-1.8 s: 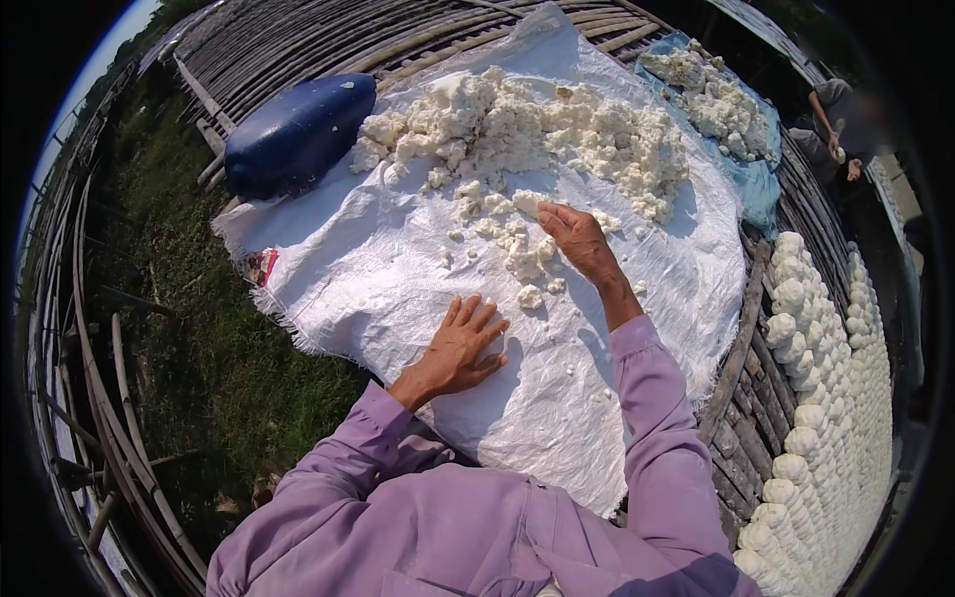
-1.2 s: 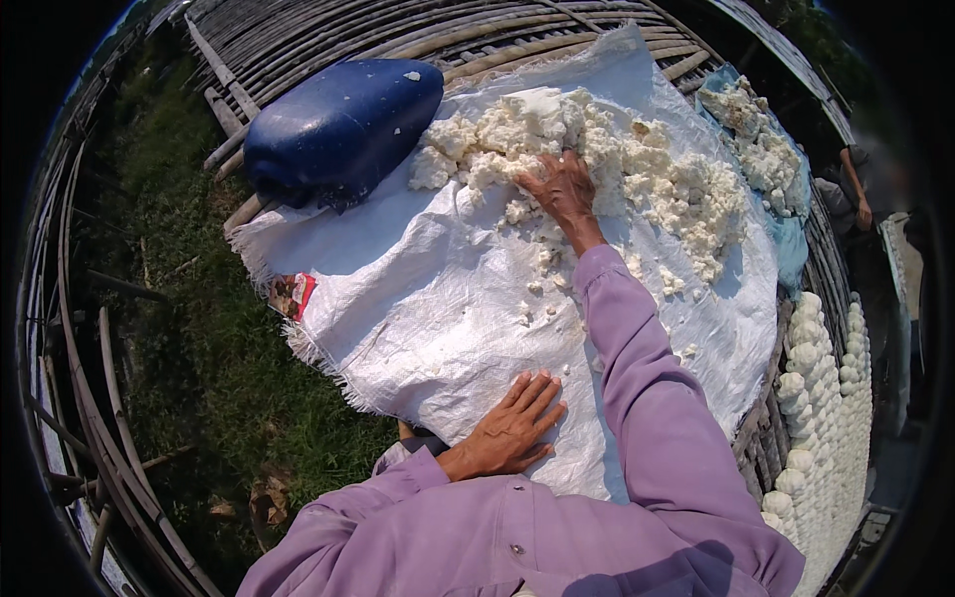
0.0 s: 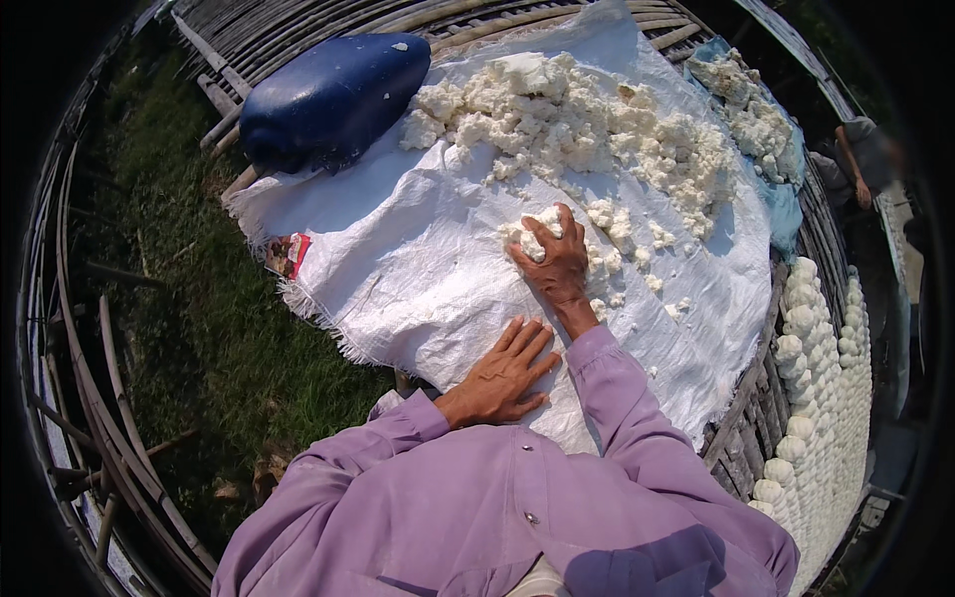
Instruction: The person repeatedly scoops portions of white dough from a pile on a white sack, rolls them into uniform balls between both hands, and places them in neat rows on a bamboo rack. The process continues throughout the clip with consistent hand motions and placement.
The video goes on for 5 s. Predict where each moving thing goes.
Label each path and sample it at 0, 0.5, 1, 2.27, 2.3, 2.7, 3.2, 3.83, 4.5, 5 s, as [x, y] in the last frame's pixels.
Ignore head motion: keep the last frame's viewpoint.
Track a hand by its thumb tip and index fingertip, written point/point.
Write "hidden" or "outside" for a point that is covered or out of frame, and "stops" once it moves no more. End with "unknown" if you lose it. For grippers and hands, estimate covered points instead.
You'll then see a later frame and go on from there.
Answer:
white dough ball: [540, 234] [506, 185] [521, 192] [596, 211] [605, 213] [634, 230] [687, 323] [743, 406] [777, 465] [796, 478]
left hand: [543, 397]/[557, 355] [544, 396]/[558, 353] [540, 337]/[547, 293] [531, 148]/[568, 163] [533, 147]/[572, 162] [552, 152]/[588, 172] [600, 178]/[634, 201] [652, 239]/[665, 254] [720, 321]/[719, 327] [754, 342]/[750, 357]
right hand: [513, 250]/[526, 223] [501, 187]/[521, 152] [501, 181]/[517, 168] [617, 157]/[598, 147] [618, 159]/[604, 146] [641, 169]/[625, 153] [627, 203]/[624, 193] [702, 262]/[678, 234] [789, 366]/[785, 338] [799, 386]/[790, 363]

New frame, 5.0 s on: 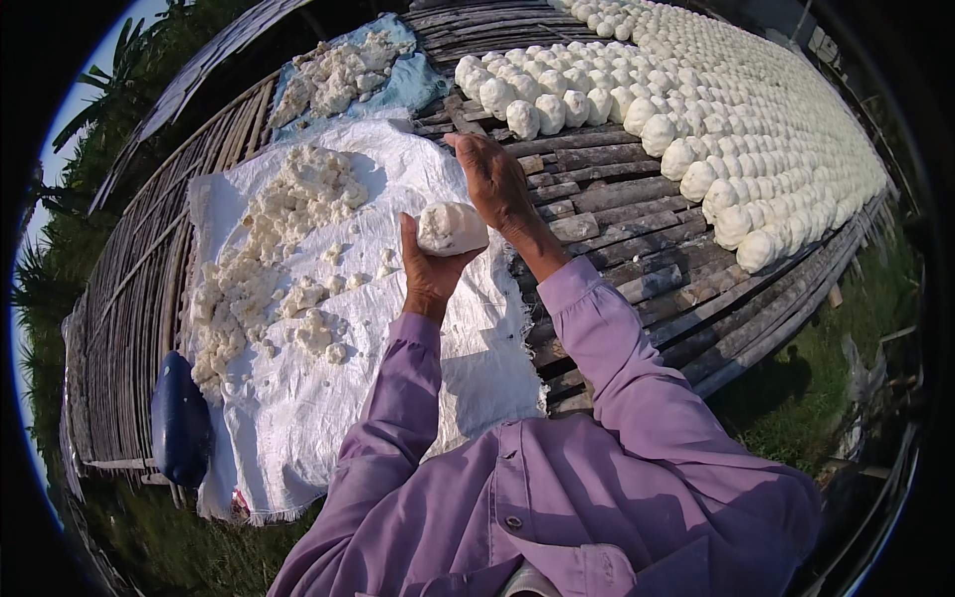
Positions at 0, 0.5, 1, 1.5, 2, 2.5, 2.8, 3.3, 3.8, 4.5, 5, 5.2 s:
white dough ball: [451, 228] [495, 176] [581, 149] [615, 116] stops
white dough ball: hidden hidden hidden hidden hidden hidden hidden hidden [288, 268] [251, 307] [261, 325] [280, 313]
left hand: [396, 211]/[445, 202] [446, 156]/[492, 156] [517, 141]/[551, 156] [411, 242]/[407, 234] [384, 378]/[365, 356] [371, 420]/[353, 396] [371, 423]/[357, 398] [372, 423]/[359, 400] [369, 421]/[357, 399] [228, 334]/[255, 308] [233, 344]/[256, 307] [239, 325]/[266, 294]
right hand: [452, 159]/[443, 160] [519, 122]/[510, 116] [587, 151]/[589, 140] [606, 122]/[632, 115] [334, 293]/[336, 290] [231, 313]/[235, 263] [259, 323]/[262, 287] [266, 348]/[259, 314] [274, 261]/[277, 255] [225, 284]/[234, 287] [249, 309]/[254, 301] [228, 279]/[229, 262]

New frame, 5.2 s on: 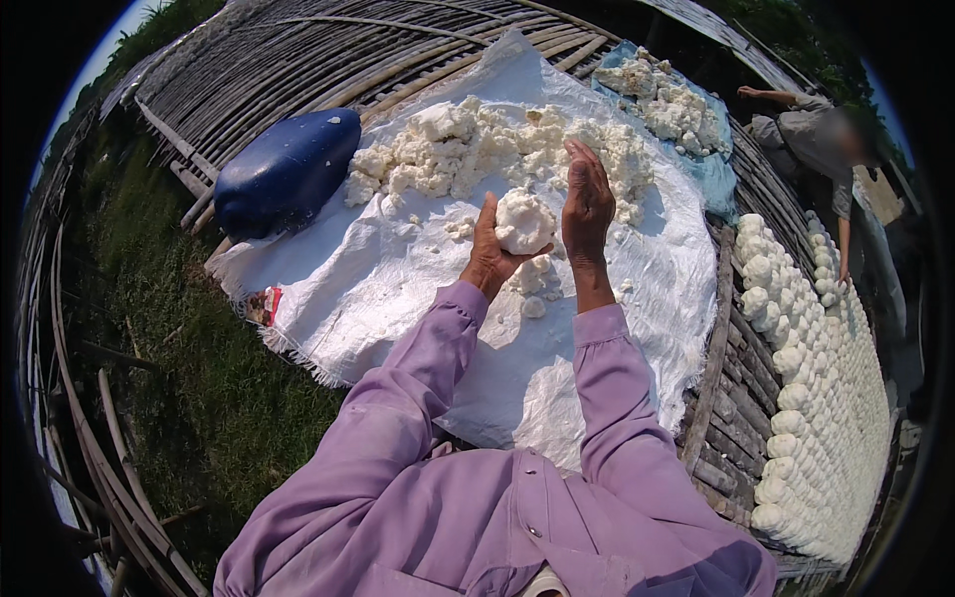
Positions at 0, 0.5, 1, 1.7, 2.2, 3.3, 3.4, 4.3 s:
white dough ball: [522, 222] [602, 270] [701, 303] [691, 307] [731, 337] [766, 335] [780, 339] [784, 337]
left hand: [482, 186]/[523, 193] [560, 215]/[590, 223] [603, 228]/[636, 250] [640, 243]/[672, 258] [673, 266]/[700, 287] [731, 279]/[736, 299] [742, 282]/[743, 297] [745, 281]/[749, 304]
right hand: [575, 169]/[572, 153] [650, 222]/[647, 195] [713, 268]/[684, 242] [734, 286]/[716, 268] [743, 297]/[724, 285] [788, 324]/[787, 310] [764, 306]/[760, 300] [790, 328]/[781, 316]

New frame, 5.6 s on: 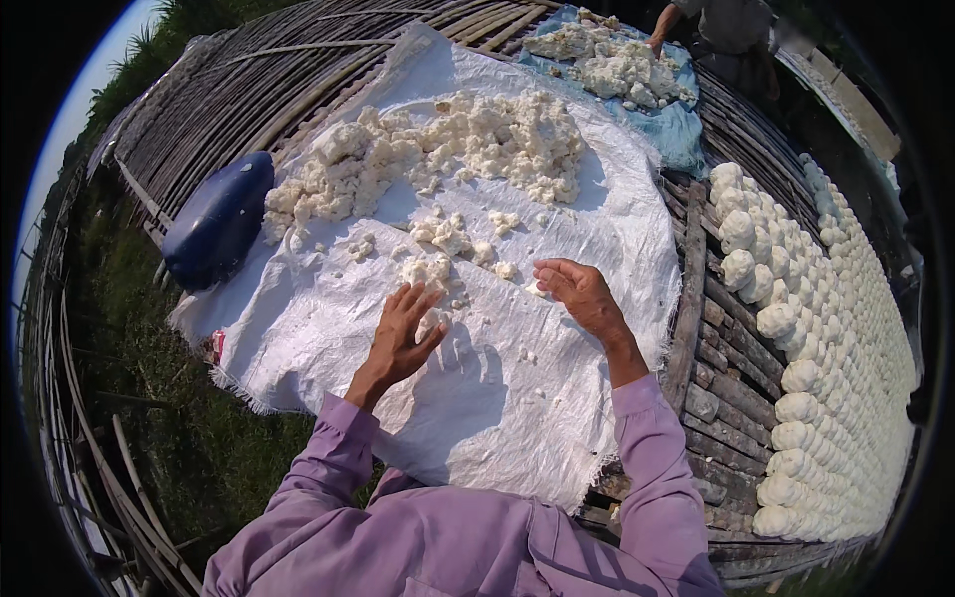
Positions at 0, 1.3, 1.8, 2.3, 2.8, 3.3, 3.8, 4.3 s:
white dough ball: hidden [383, 190] [387, 201] [393, 191] [374, 215] [426, 227] [515, 208] [594, 262]
left hand: [443, 329]/[437, 295] [349, 184]/[369, 192] [342, 197]/[342, 191] [344, 177]/[380, 170] [336, 201]/[384, 196] [385, 205]/[430, 206] [458, 184]/[524, 185] [524, 237]/[580, 250]
right hand: [542, 275]/[537, 269] [378, 212]/[388, 201] [391, 223]/[387, 205] [367, 156]/[394, 150] [366, 198]/[381, 191] [426, 202]/[438, 196] [523, 212]/[526, 183] [631, 258]/[612, 246]

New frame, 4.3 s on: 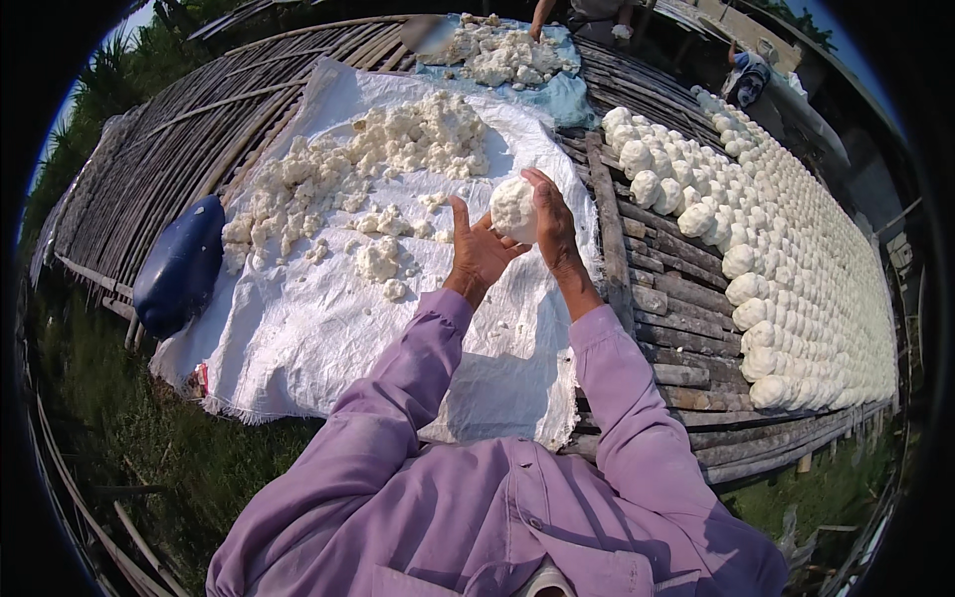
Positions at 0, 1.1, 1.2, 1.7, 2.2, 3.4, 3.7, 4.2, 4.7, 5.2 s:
white dough ball: [515, 209] [549, 220] [552, 230] [556, 220] [557, 209] [677, 218] stops
left hand: [450, 196]/[500, 201] [525, 191]/[561, 200] [529, 189]/[561, 205] [529, 181]/[567, 197] [536, 169]/[570, 182] [427, 242]/[418, 225] [381, 288]/[368, 266] [363, 358]/[353, 334] stops
right hand: [537, 182]/[522, 183] [602, 185]/[577, 186] [636, 184]/[611, 170] [645, 182]/[612, 168] [637, 171]/[610, 160] [606, 208]/[613, 196] [426, 216]/[423, 215] [309, 188]/[331, 158] [341, 210]/[344, 185] [338, 219]/[344, 202]

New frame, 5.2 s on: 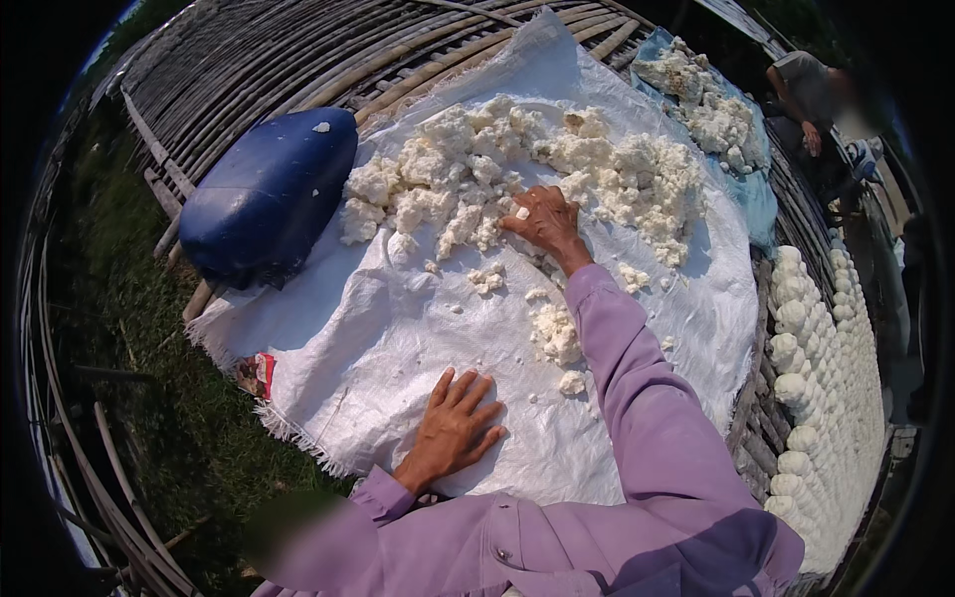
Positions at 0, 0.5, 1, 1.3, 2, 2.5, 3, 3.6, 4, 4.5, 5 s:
white dough ball: [525, 213] [575, 194] [550, 199] [544, 204] [559, 256] [571, 316] [623, 317] [694, 354] [757, 400] [771, 422] [768, 413]
left hand: [500, 430]/[498, 408] [499, 433]/[497, 411] [500, 431]/[498, 411] [503, 426]/[505, 391] [480, 224]/[531, 221] [537, 275]/[574, 271] [522, 260]/[585, 261] [649, 313]/[684, 319] [719, 352]/[731, 352] [741, 370]/[746, 373] [747, 366]/[750, 370]
right hand: [507, 224]/[519, 203] [558, 180]/[575, 169] [532, 216]/[549, 177] [528, 215]/[544, 189] [594, 222]/[570, 214] [603, 287]/[599, 271] [625, 304]/[624, 273] [725, 379]/[727, 337] [781, 394]/[771, 369] [797, 415]/[784, 389] [791, 400]/[777, 385]

